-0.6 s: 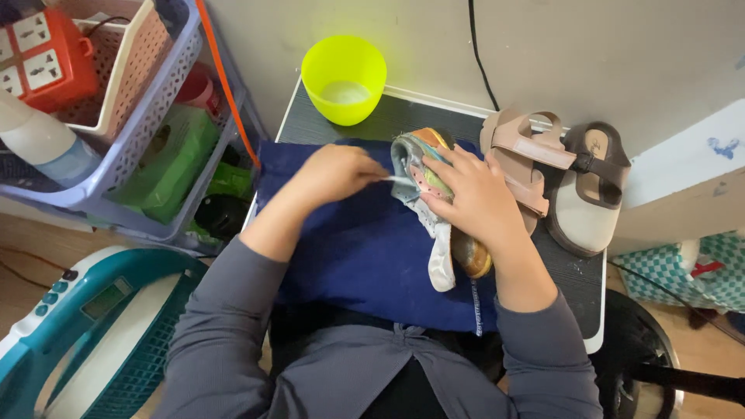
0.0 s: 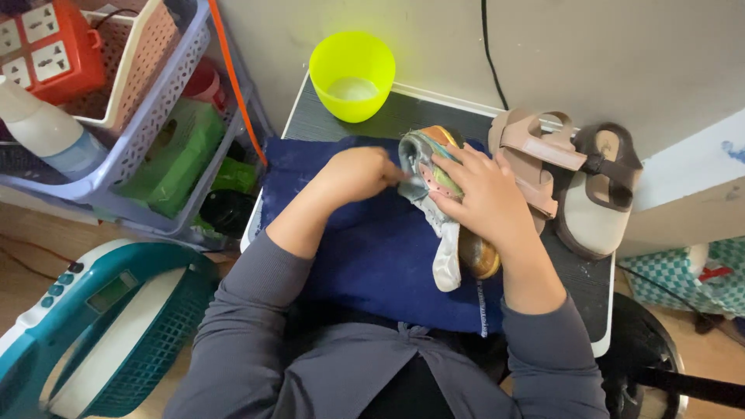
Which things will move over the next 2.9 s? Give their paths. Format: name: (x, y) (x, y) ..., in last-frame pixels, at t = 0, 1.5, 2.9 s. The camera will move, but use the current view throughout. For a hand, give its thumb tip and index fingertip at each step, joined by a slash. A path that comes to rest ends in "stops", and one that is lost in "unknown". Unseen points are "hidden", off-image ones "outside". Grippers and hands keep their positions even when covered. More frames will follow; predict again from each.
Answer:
white toothbrush: (405, 177) hidden (386, 167)
left hand: (389, 178)/(402, 182) (402, 199)/(404, 205) (371, 168)/(383, 165)

